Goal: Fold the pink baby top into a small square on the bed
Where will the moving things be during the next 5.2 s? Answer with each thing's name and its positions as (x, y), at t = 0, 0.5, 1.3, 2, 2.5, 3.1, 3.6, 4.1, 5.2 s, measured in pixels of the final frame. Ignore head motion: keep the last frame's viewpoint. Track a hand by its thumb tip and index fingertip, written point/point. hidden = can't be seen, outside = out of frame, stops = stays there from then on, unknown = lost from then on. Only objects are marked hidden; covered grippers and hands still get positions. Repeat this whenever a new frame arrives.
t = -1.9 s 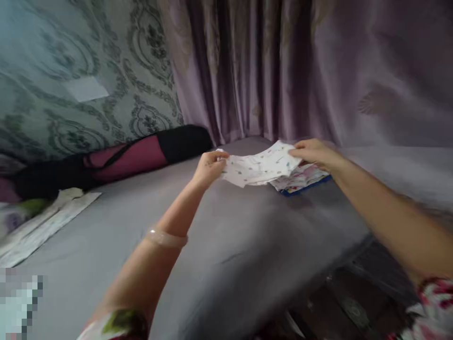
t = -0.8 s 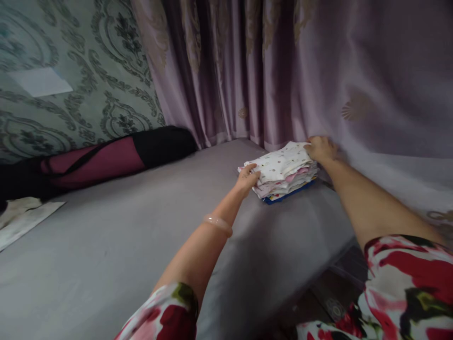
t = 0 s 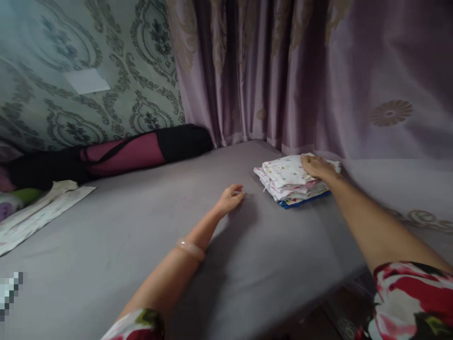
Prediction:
pink long-sleeved baby top: (39, 213) (39, 213) (39, 213) (39, 213) outside (109, 182) (171, 222) (186, 210) (198, 215)
left hand: (244, 192)/(244, 187) (172, 203)/(167, 196) (154, 203)/(152, 197) unknown
right hand: (303, 155)/(304, 159) (279, 161)/(284, 159) (182, 211)/(184, 201) (153, 233)/(156, 219) (155, 233)/(156, 219) (157, 214)/(161, 199) (166, 194)/(164, 181) (179, 170)/(181, 168) (193, 182)/(204, 186)

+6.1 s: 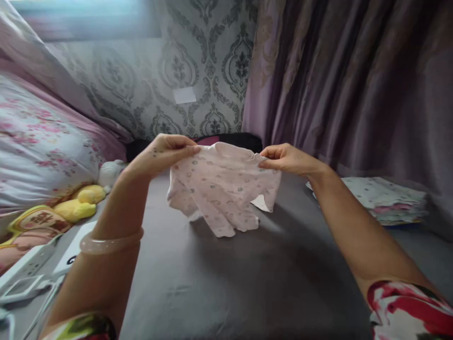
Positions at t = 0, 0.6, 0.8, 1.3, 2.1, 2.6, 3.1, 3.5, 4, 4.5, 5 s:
pink long-sleeved baby top: (223, 184) (219, 159) (227, 152) (227, 158) (224, 160) (225, 208) (229, 221) (228, 209) stops
left hand: (201, 152)/(199, 155) (193, 140)/(190, 141) (203, 142)/(201, 144) unknown
right hand: (261, 166)/(256, 163) (248, 140)/(249, 142) (253, 136)/(252, 140) (249, 138)/(251, 142) (257, 137)/(254, 139) (248, 164)/(248, 166) (242, 185)/(245, 187) (239, 177)/(242, 179) (235, 178)/(234, 179) (235, 179)/(236, 179) (266, 179)/(264, 183)

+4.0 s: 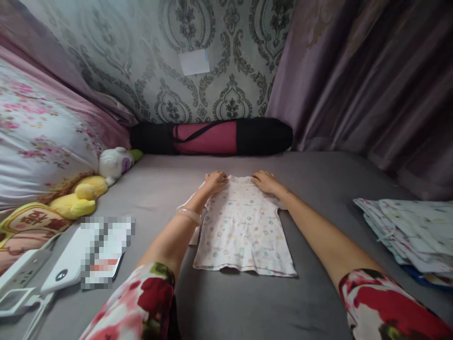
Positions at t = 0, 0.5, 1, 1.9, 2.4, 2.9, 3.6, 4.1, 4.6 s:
left hand: (226, 179)/(226, 179) (228, 178)/(226, 178) (231, 186)/(232, 178) (270, 194)/(273, 187) (276, 195)/(274, 186) (280, 198)/(274, 187) (274, 201)/(272, 186) (280, 199)/(273, 186) (281, 199)/(274, 187)
right hand: (253, 179)/(251, 178) (252, 179)/(253, 178) (295, 186)/(292, 190) (319, 221)/(324, 224) (345, 199)/(340, 186) (344, 216)/(336, 210) (269, 192)/(271, 184) (289, 202)/(295, 193) (318, 213)/(325, 204)

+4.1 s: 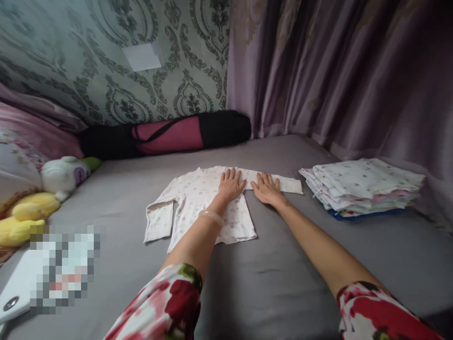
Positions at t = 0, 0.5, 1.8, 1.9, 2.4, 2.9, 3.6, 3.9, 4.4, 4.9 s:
left hand: (245, 181)/(240, 171) (246, 180)/(241, 171) (252, 232)/(252, 235) (257, 228)/(255, 231) (261, 244)/(265, 242) (173, 233)/(174, 232) (174, 238)/(172, 232) (171, 235)/(170, 231) (161, 217)/(155, 219) (123, 198)/(128, 192)
right hand: (253, 182)/(258, 174) (275, 186)/(281, 179) (247, 188)/(242, 189) (248, 187)/(243, 188) (246, 186)/(238, 183) (223, 204)/(224, 191) (222, 221)/(216, 204) (226, 249)/(213, 232) (210, 199)/(205, 192) (207, 193)/(210, 182)

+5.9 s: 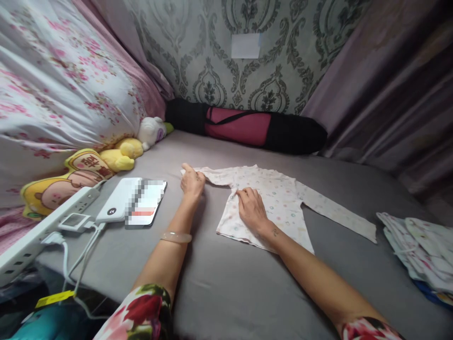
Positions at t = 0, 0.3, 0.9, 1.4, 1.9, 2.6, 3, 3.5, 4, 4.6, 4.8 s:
left hand: (198, 172)/(192, 168) (231, 185)/(226, 191) (231, 189)/(229, 191) (207, 166)/(205, 170) (192, 170)/(186, 172) (181, 168)/(184, 165) (182, 168)/(184, 168) (194, 182)/(192, 174) (188, 184)/(190, 173) (175, 167)/(176, 164) (176, 167)/(176, 164)
right hand: (243, 198)/(237, 194) (248, 199)/(240, 192) (240, 196)/(241, 187) (229, 216)/(225, 201) (245, 171)/(239, 168) (233, 173)/(237, 165) (232, 173)/(236, 166) (223, 175)/(232, 167) (205, 175)/(216, 167) (180, 175)/(182, 167) (179, 173)/(181, 166)

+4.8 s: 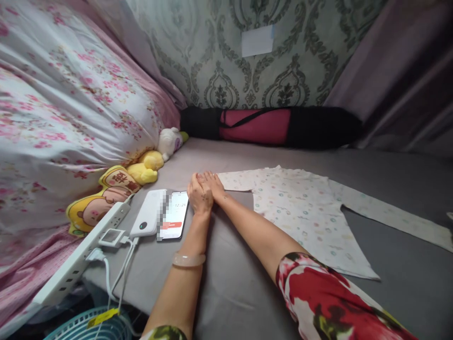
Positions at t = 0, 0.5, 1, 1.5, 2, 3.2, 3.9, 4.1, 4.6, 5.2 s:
left hand: (198, 177)/(197, 173) (222, 184)/(220, 176) (226, 191)/(226, 184) (227, 193)/(228, 186) (226, 193)/(227, 187) (240, 195)/(237, 194) (260, 222)/(249, 224) (259, 224)/(249, 225) (250, 211)/(240, 220) (259, 230)/(244, 230)
right hand: (200, 182)/(200, 174) (249, 178)/(253, 170) (255, 180)/(256, 171) unknown

